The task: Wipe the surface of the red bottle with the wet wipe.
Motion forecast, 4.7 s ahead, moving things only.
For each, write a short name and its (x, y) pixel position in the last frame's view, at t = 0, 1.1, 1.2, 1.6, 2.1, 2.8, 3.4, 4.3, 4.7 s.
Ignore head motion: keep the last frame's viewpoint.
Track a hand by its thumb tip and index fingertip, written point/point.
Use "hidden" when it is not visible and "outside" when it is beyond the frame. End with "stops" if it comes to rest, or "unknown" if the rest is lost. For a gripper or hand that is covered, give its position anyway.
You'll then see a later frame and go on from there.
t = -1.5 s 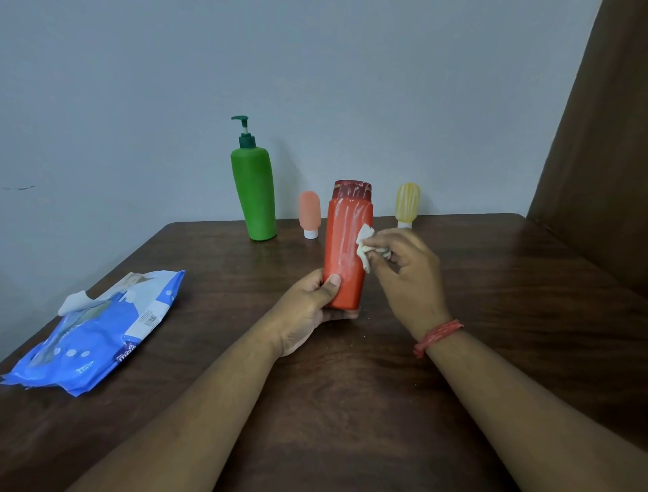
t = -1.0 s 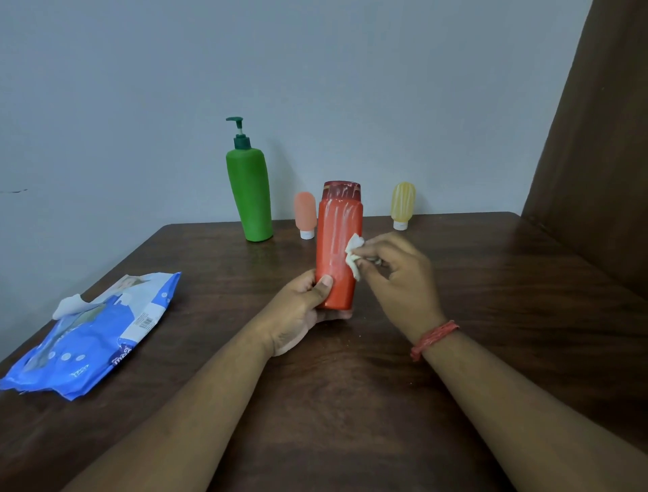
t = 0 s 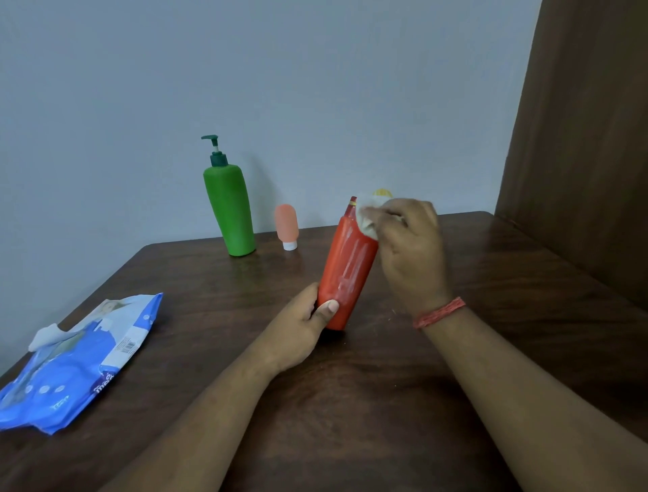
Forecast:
red bottle with dark red cap: (350, 264) (348, 264) (344, 262) (337, 259) (327, 258) (319, 255) (317, 253) (312, 252) (340, 262)
white wet wipe: (369, 215) (365, 224) (357, 230) (351, 243) (330, 259) (322, 275) (313, 286) (309, 295) (365, 238)
left hand: (337, 298)/(340, 283) (332, 292)/(336, 289) (333, 289)/(336, 286) (331, 287)/(335, 284) (322, 288)/(329, 282) (309, 281)/(325, 282) (303, 277)/(321, 280) (296, 271)/(319, 276) (318, 285)/(333, 284)
right hand: (374, 221)/(372, 214) (362, 224)/(364, 232) (354, 234)/(357, 241) (360, 246)/(357, 248) (335, 260)/(336, 260) (326, 278)/(323, 270) (322, 292)/(311, 285) (314, 300)/(313, 296) (369, 240)/(362, 231)

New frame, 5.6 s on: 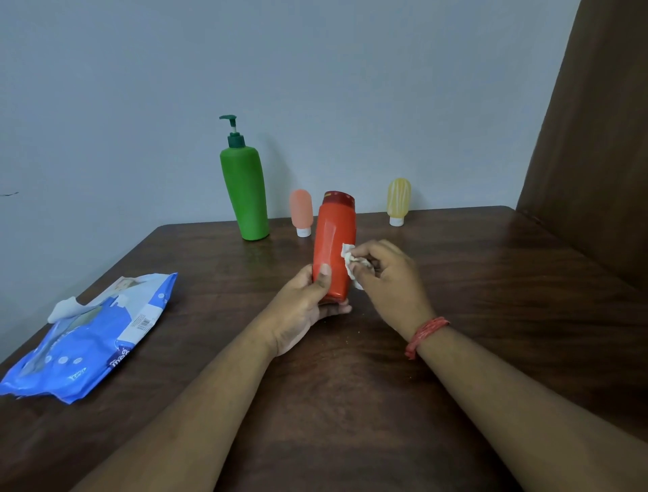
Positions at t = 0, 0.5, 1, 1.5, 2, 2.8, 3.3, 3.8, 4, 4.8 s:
red bottle with dark red cap: (333, 246) (345, 245) (358, 250) (359, 252) (358, 241) (324, 226) (335, 232) (356, 243) (361, 248) (356, 247)
white wet wipe: (352, 264) (332, 268) (365, 233) (363, 240) (327, 272) (341, 280) (344, 252) (351, 235) (375, 212) (397, 216)
left hand: (331, 266)/(341, 264) (348, 299)/(346, 271) (355, 305)/(349, 273) (358, 307)/(351, 273) (354, 306)/(346, 261) (333, 285)/(334, 260) (337, 290)/(341, 257) (347, 307)/(349, 269) (347, 308)/(351, 273) (342, 310)/(355, 271)
right hand: (354, 262)/(348, 257) (346, 273)/(336, 269) (378, 243)/(367, 237) (368, 250)/(363, 242) (346, 293)/(326, 276) (352, 285)/(339, 285) (351, 261)/(343, 252) (367, 251)/(354, 240) (384, 227)/(374, 224) (400, 219)/(389, 206)

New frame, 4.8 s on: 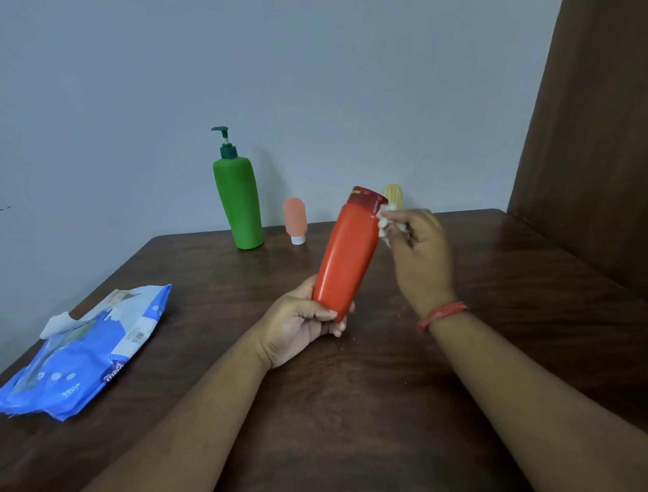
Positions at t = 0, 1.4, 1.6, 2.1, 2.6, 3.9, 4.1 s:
red bottle with dark red cap: (348, 255) (311, 231) (313, 236) (321, 229) (327, 250) (341, 261) (345, 260)
white wet wipe: (388, 223) (339, 283) (340, 287) (338, 287) (368, 239) (376, 220) (387, 222)
left hand: (336, 318)/(348, 279) (330, 294)/(327, 260) (329, 291)/(326, 260) (332, 288)/(327, 257) (321, 292)/(319, 270) (326, 302)/(327, 286) (325, 301)/(327, 286)
right hand: (391, 226)/(379, 214) (335, 274)/(332, 271) (335, 277)/(332, 279) (332, 282)/(325, 280) (367, 230)/(362, 226) (372, 226)/(370, 206) (377, 221)/(382, 219)

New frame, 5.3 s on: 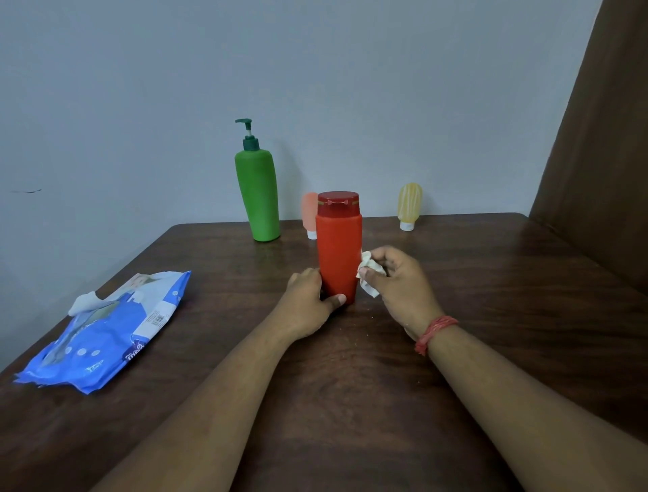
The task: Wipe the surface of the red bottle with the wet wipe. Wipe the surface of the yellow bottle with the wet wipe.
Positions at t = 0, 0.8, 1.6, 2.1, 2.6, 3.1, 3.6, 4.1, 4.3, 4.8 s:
red bottle with dark red cap: (339, 248) (339, 245) (359, 204) (359, 194) stops
white wet wipe: (370, 274) (415, 253) (436, 241) (431, 242) (428, 243) (428, 243) (443, 241) (455, 240) (455, 240) (430, 242)
small yellow bottle with white cap: (409, 206) (409, 206) (409, 206) (409, 206) (409, 206) (409, 206) (409, 206) (410, 204) (410, 206) (391, 230)
left hand: (344, 292)/(336, 274) (364, 290)/(321, 280) (372, 243)/(338, 230) (373, 228)/(341, 218) (373, 226)/(341, 216) (375, 229)/(344, 218) (409, 242)/(390, 229) (419, 226)/(396, 215) (413, 225)/(396, 215) (405, 258)/(390, 232)
right hand: (361, 267)/(358, 260) (415, 250)/(414, 246) (436, 240)/(440, 236) (432, 240)/(436, 234) (428, 241)/(432, 234) (427, 240)/(432, 234) (441, 240)/(445, 234) (457, 239)/(463, 233) (455, 238)/(461, 233) (428, 241)/(432, 235)

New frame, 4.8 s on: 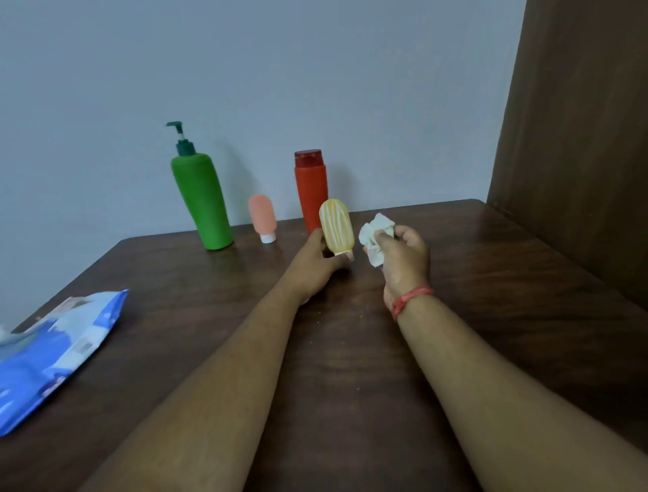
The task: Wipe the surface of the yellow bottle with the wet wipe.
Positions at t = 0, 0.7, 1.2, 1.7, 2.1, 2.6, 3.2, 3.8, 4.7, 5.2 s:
white wet wipe: (376, 237) (317, 244) (301, 247) (306, 250) (301, 253) (303, 257) (294, 274) (303, 271) (304, 264) (337, 245)
small yellow bottle with white cap: (337, 228) (275, 259) (276, 263) (281, 267) (275, 264) (274, 267) (273, 263) (281, 267) (285, 265) (296, 273)
left hand: (354, 255)/(340, 230) (290, 283)/(289, 265) (294, 287)/(292, 266) (296, 293)/(298, 273) (291, 290)/(296, 280) (289, 288)/(302, 282) (280, 278)/(294, 280) (284, 284)/(299, 282) (288, 283)/(285, 279) (292, 286)/(287, 286)
right hand: (375, 236)/(376, 230) (321, 238)/(320, 223) (303, 257)/(297, 247) (305, 258)/(302, 250) (301, 260)/(296, 253) (303, 261)/(299, 257) (289, 281)/(288, 277) (296, 272)/(295, 267) (303, 267)/(299, 260) (334, 241)/(332, 234)

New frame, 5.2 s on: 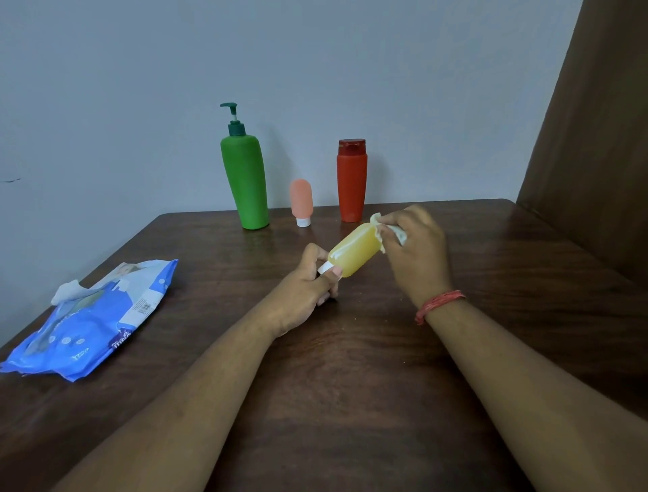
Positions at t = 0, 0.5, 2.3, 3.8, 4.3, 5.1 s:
white wet wipe: (384, 230) (365, 234) (357, 236) (371, 220) (329, 246) (361, 221)
small yellow bottle with white cap: (352, 252) (349, 256) (349, 259) (351, 251) (348, 238) (348, 246)
left hand: (339, 266)/(335, 266) (339, 266)/(334, 268) (338, 265)/(332, 263) (333, 262)/(330, 263) (326, 255)/(323, 264) (333, 261)/(328, 268)
right hand: (382, 226)/(379, 220) (363, 241)/(354, 232) (362, 243)/(360, 240) (382, 236)/(376, 226) (336, 265)/(325, 255) (373, 236)/(365, 227)

